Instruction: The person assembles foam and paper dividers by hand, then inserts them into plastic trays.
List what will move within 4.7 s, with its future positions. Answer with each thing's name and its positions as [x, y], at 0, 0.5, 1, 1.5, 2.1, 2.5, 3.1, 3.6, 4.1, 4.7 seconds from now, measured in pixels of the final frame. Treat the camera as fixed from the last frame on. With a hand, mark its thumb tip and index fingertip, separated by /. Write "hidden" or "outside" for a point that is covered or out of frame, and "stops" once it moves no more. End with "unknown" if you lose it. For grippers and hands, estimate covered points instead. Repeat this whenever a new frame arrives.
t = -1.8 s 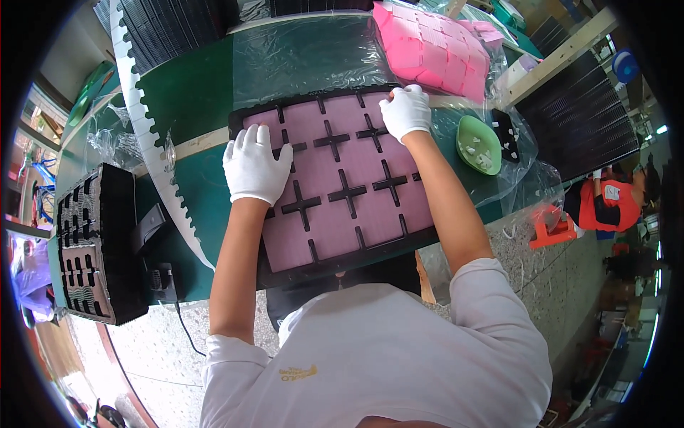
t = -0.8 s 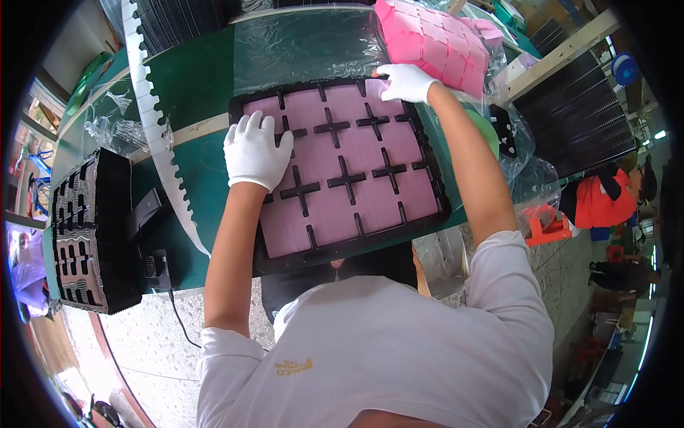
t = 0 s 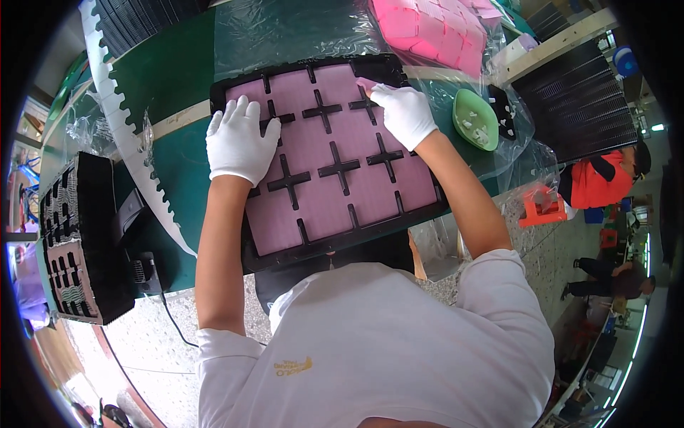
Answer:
pink slotted foam sheet: [329, 144] [328, 152] [323, 155] [335, 162] [358, 223] [369, 248] [370, 288] [342, 218] [358, 209] [337, 136]
left hand: [271, 120]/[253, 113] [257, 112]/[237, 86] [244, 120]/[246, 119] [232, 171]/[237, 165] [247, 211]/[258, 176] [278, 244]/[274, 239] [284, 255]/[280, 260] [251, 196]/[250, 176] [285, 195]/[308, 132] [229, 131]/[207, 100]
right hand: [382, 99]/[376, 99] [391, 147]/[387, 146] [399, 153]/[389, 149] [443, 170]/[439, 154] [435, 162]/[421, 132] [420, 201]/[425, 185] [421, 218]/[414, 209] [430, 160]/[420, 148] [406, 180]/[403, 146] [414, 113]/[410, 98]

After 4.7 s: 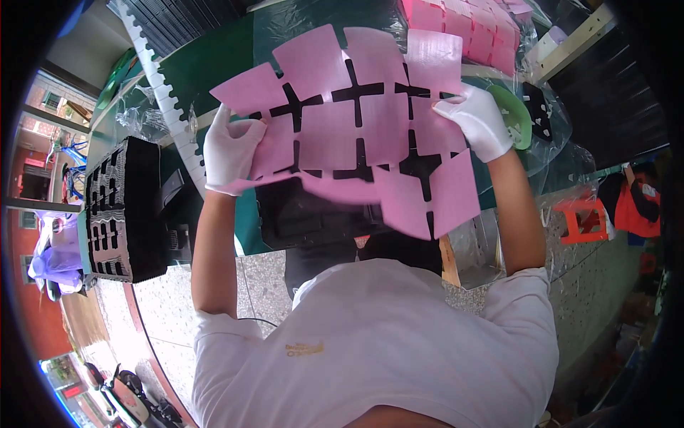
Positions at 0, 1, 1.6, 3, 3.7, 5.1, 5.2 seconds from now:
pink slotted foam sheet: [358, 128] [352, 140] [352, 138] [353, 145] [354, 148] [353, 134] [350, 136]
left hand: [260, 123]/[242, 96] [268, 172]/[247, 136] [268, 166]/[254, 132] [329, 127]/[313, 84] [327, 123]/[321, 88] [313, 118]/[286, 84] [309, 127]/[282, 93]
right hand: [434, 107]/[431, 92] [434, 132]/[444, 90] [434, 125]/[449, 93] [383, 125]/[394, 78] [357, 130]/[351, 86] [394, 97]/[385, 88] [396, 102]/[382, 94]

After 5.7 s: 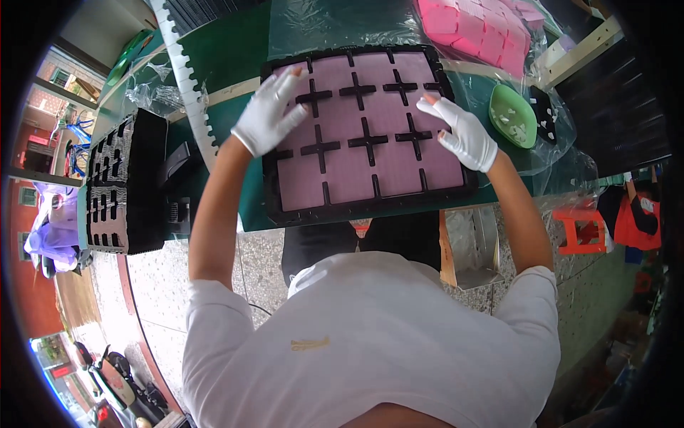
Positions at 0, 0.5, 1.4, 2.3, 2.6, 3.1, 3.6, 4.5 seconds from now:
black plastic tray: [363, 123] [363, 123] [366, 132] [362, 122] [364, 124] [362, 121] [362, 124] outside
left hand: [307, 119]/[303, 77] [295, 190]/[287, 128] [295, 235]/[305, 185] [310, 199]/[298, 200] [324, 191]/[301, 208] [328, 209]/[314, 206] [327, 214]/[311, 209] outside
right hand: [435, 139]/[426, 95] [454, 196]/[443, 130] [453, 213]/[436, 174] [415, 189]/[441, 187] [411, 178]/[438, 184] [395, 199]/[399, 192] [402, 199]/[376, 177] [466, 11]/outside

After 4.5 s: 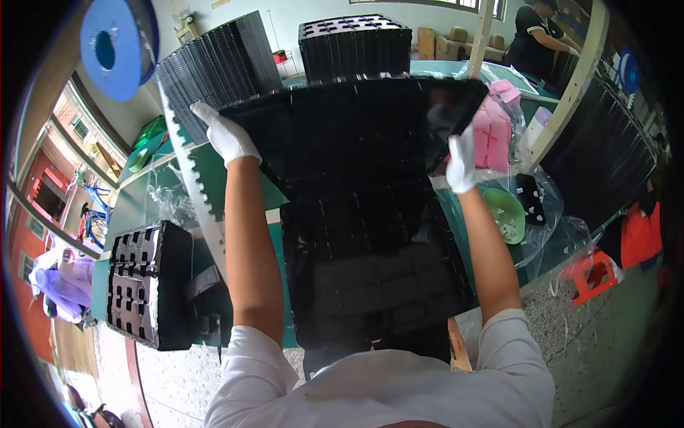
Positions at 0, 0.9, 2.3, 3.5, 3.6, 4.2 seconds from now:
black plastic tray: [351, 134] [346, 148] hidden hidden hidden hidden
long white notched sticker strip: [190, 177] [190, 177] [305, 268] [299, 255] [291, 257] [315, 262]
translucent backing paper strip: hidden hidden [331, 352] [356, 332] [352, 332] [349, 325]
small white sticker tab: hidden hidden [342, 327] [436, 294] [442, 291] [442, 291]
left hand: [191, 103]/[211, 109] [312, 141]/[305, 125] [326, 327]/[332, 321] [341, 306]/[350, 305] stops
right hand: [452, 135]/[465, 108] [406, 132]/[412, 122] [333, 343]/[336, 327] [407, 303]/[418, 286] [364, 329]/[374, 311] [359, 335]/[360, 334]

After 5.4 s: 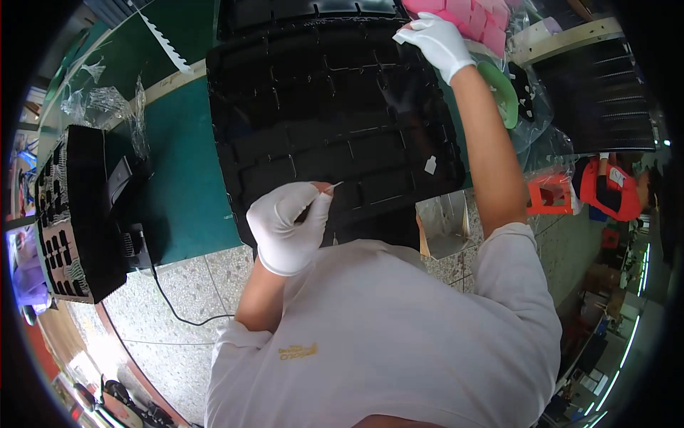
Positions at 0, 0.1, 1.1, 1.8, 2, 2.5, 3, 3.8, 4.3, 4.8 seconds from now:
long white notched sticker strip: [166, 45] [166, 45] [166, 45] [166, 45] [166, 45] [166, 45] [166, 45] [186, 3] outside [238, 45]
translucent backing paper strip: [336, 185] [335, 188] [271, 301] [362, 233] [453, 222] [467, 236] [452, 211] hidden hidden hidden
small white sticker tab: [399, 39] [388, 44] hidden hidden [384, 43] stops
left hand: [323, 195]/[319, 197] [324, 193]/[319, 195] [63, 359]/[82, 379] [179, 389]/[195, 387] [432, 299]/[445, 296] [469, 224]/[470, 217] [400, 344]/[415, 334] [200, 15]/[206, 16] [226, 5]/[234, 9] [287, 71]/[302, 81]
right hand: [396, 42]/[396, 40] [391, 40]/[393, 37] [377, 281]/[367, 263] [517, 218]/[515, 221] [523, 240]/[517, 240] [486, 239]/[482, 235] [485, 226]/[489, 227] [220, 38]/[228, 29] [245, 57]/[248, 49] [300, 124]/[300, 121]

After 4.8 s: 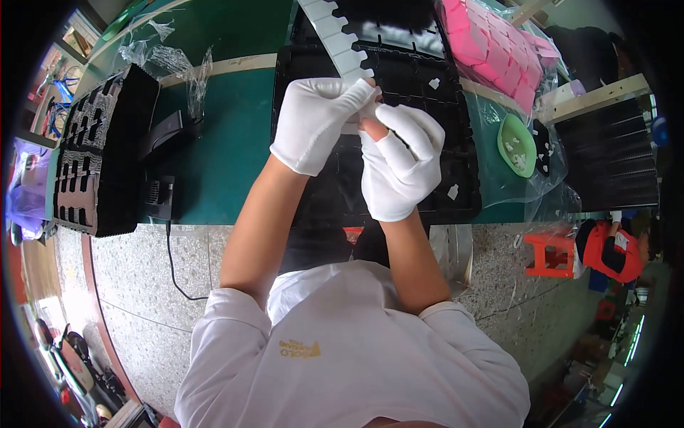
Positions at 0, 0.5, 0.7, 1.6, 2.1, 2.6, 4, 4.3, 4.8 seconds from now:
long white notched sticker strip: [340, 45] [256, 66] [278, 62] [266, 55] [256, 39] [287, 70] [305, 45] [278, 31] [237, 45]
left hand: [366, 81]/[372, 94] [273, 99]/[284, 110] [285, 103]/[294, 115] [289, 137]/[280, 87] [267, 118]/[274, 87] [285, 134]/[296, 91] [292, 44]/[304, 38] [290, 38]/[298, 33] [287, 83]/[295, 36]
right hand: [364, 127]/[370, 120] [317, 72]/[321, 69] [318, 75]/[324, 65] [318, 71]/[318, 70] [522, 133]/[521, 132] [305, 164]/[301, 153] [326, 60]/[318, 57] [342, 71]/[331, 66] [333, 67]/[320, 65]

